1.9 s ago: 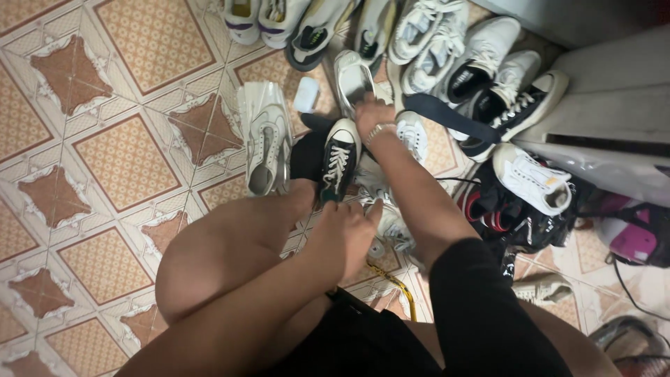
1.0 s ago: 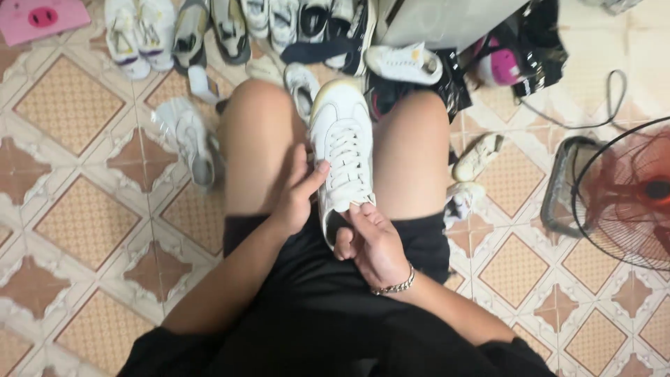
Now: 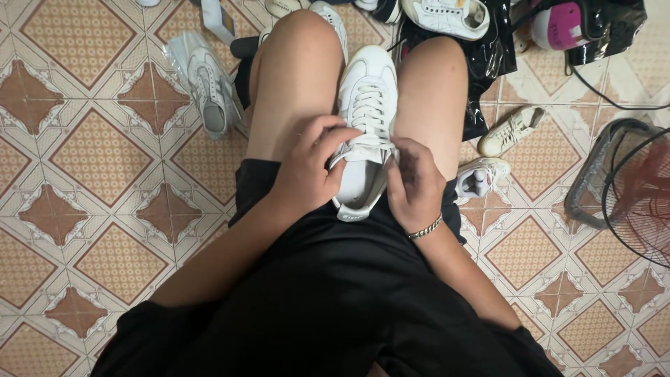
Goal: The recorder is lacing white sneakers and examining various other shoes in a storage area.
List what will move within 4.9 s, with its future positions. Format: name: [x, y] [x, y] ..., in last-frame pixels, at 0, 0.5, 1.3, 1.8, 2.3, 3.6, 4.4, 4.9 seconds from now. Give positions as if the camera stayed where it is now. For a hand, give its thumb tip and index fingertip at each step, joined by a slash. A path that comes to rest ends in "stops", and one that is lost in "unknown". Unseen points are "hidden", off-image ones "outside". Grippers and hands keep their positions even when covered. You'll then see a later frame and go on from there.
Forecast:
white shoelace: [368, 124] [370, 127] [361, 114] [359, 120] [360, 117] [362, 122] [359, 111] [359, 121]
left hand: [345, 163]/[357, 134] [358, 145]/[355, 143] [343, 130]/[339, 128] [336, 137]/[343, 143] [339, 128]/[336, 129] [348, 120]/[349, 118] [344, 136]/[349, 121] [332, 104]/[339, 104]
right hand: [390, 157]/[400, 140] [388, 161]/[396, 144] [359, 162]/[363, 141] [353, 155]/[352, 144] [354, 155]/[352, 143] [376, 156]/[380, 142] [335, 156]/[357, 137] [350, 154]/[368, 133]

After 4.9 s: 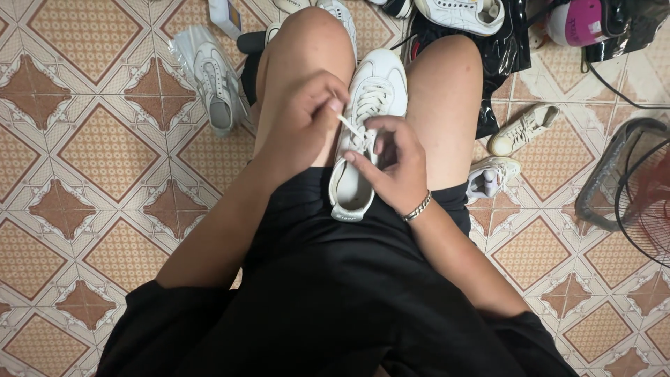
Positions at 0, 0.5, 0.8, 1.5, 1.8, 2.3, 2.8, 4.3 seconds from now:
white sneaker with silver stripes: [368, 128] [371, 122] [376, 118] [372, 119] [371, 116] [383, 119] [370, 114] [368, 112]
white shoelace: [362, 117] [367, 118] [375, 118] [368, 117] [369, 116] [386, 122] [366, 119] [365, 106]
left hand: [334, 99]/[341, 100] [366, 187]/[367, 178] [374, 170]/[376, 159] [387, 164]/[382, 162] [383, 170]/[378, 170] [393, 178]/[370, 183] [377, 174]/[376, 166] [384, 177]/[387, 129]
right hand: [351, 151]/[370, 130] [378, 162]/[388, 147] [390, 166]/[397, 151] [388, 145]/[383, 136] [387, 161]/[386, 152] [393, 151]/[415, 160] [389, 152]/[399, 142] [399, 153]/[404, 137]

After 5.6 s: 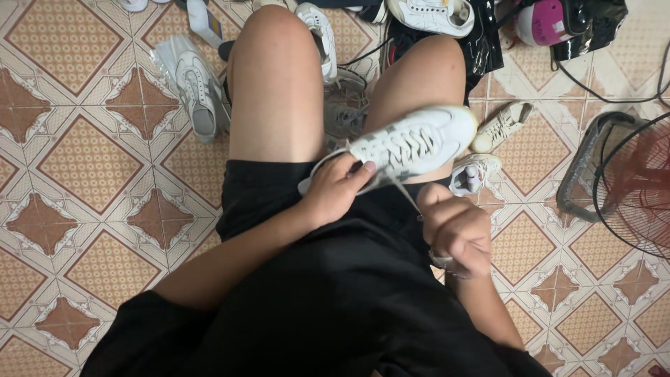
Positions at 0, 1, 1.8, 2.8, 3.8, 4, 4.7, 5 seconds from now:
white sneaker with silver stripes: [396, 150] [383, 128] [391, 128] [382, 138] [385, 156] [386, 155] [387, 148] [385, 148]
white shoelace: [404, 162] [403, 140] [412, 160] [397, 152] [394, 180] [400, 197] [409, 163] [396, 171]
left hand: [375, 166]/[375, 159] [376, 168]/[383, 153] [387, 170]/[392, 151] [374, 177]/[381, 166] [378, 193]/[385, 172] [378, 189]/[386, 170] [379, 178]/[385, 165] [376, 177]/[386, 167]
right hand: [443, 236]/[436, 248] [383, 165]/[396, 171] [438, 175]/[447, 202] [384, 174]/[392, 165] [405, 202]/[398, 214] [427, 207]/[414, 233] [391, 167]/[402, 162] [392, 174]/[400, 175]

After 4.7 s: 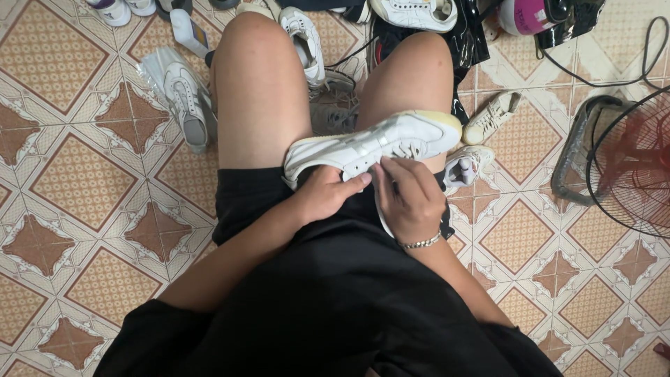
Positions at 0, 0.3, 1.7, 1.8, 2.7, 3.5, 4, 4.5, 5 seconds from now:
white sneaker with silver stripes: [373, 147] [370, 147] [373, 146] [374, 145] [375, 139] [392, 158] [373, 139] [351, 113] [362, 129]
white shoelace: [393, 159] [382, 168] [392, 169] [392, 174] [395, 155] [422, 185] [403, 156] [437, 145] [390, 137]
left hand: [368, 177]/[372, 164] [364, 176]/[373, 166] [364, 180]/[371, 156] [364, 180]/[371, 157] [368, 175]/[373, 153] [385, 190]/[393, 170] [379, 179]/[381, 156] [361, 157]/[360, 128] [364, 169]/[364, 141]
right hand: [376, 165]/[385, 158] [378, 172]/[386, 171] [378, 179]/[392, 184] [393, 183]/[406, 191] [398, 184]/[410, 166] [417, 190]/[433, 205] [402, 161]/[421, 181] [542, 177]/[537, 193] [401, 151]/[411, 134]

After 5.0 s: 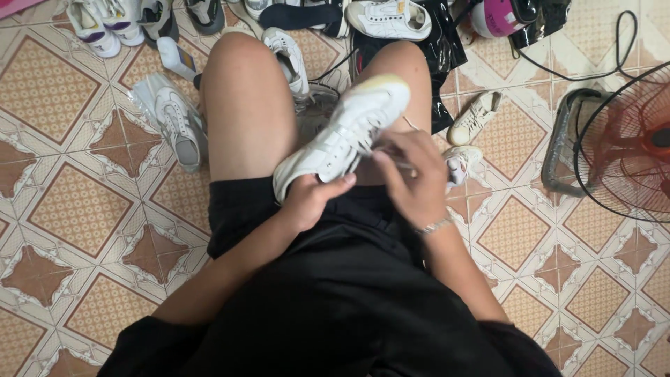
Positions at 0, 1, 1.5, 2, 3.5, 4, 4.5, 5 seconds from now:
white sneaker with silver stripes: [343, 136] [349, 157] [316, 147] [324, 143] [326, 148] [332, 151] [332, 146] [331, 144]
white shoelace: [368, 141] [367, 178] [361, 181] [366, 203] [373, 176] [380, 175] [384, 176] [387, 167]
left hand: [348, 174]/[347, 147] [324, 157]/[345, 155] [321, 159]/[334, 150] [317, 140]/[332, 139] [330, 163]/[336, 151] [331, 167]/[338, 153] [328, 161]/[333, 149] [327, 158]/[332, 147]
right hand: [381, 154]/[388, 137] [365, 209]/[394, 201] [381, 212]/[380, 218] [416, 298]/[411, 284] [357, 164]/[375, 174] [373, 164]/[384, 169] [393, 162]/[396, 164] [408, 152]/[413, 161]

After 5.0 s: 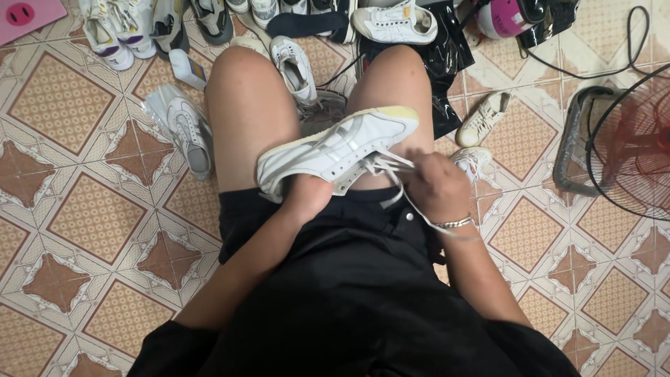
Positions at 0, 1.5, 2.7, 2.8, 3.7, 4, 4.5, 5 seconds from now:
white sneaker with silver stripes: [337, 150] [333, 140] [333, 129] [331, 128] [345, 128] [338, 124] [334, 122] [337, 129]
white shoelace: [393, 171] [374, 145] [364, 136] [359, 134] [378, 144] [378, 128] [383, 158] [387, 193]
left hand: [333, 163]/[338, 152] [324, 149]/[332, 133] [345, 141]/[346, 122] [346, 142]/[349, 123] [324, 106]/[350, 109] [330, 117]/[351, 115] [328, 111]/[342, 112] [329, 111]/[346, 114]
right hand: [413, 156]/[418, 165] [401, 149]/[404, 142] [365, 136]/[372, 129] [362, 134]/[370, 128] [357, 159]/[385, 158] [387, 129]/[381, 148] [394, 176]/[377, 180] [415, 250]/[408, 246]

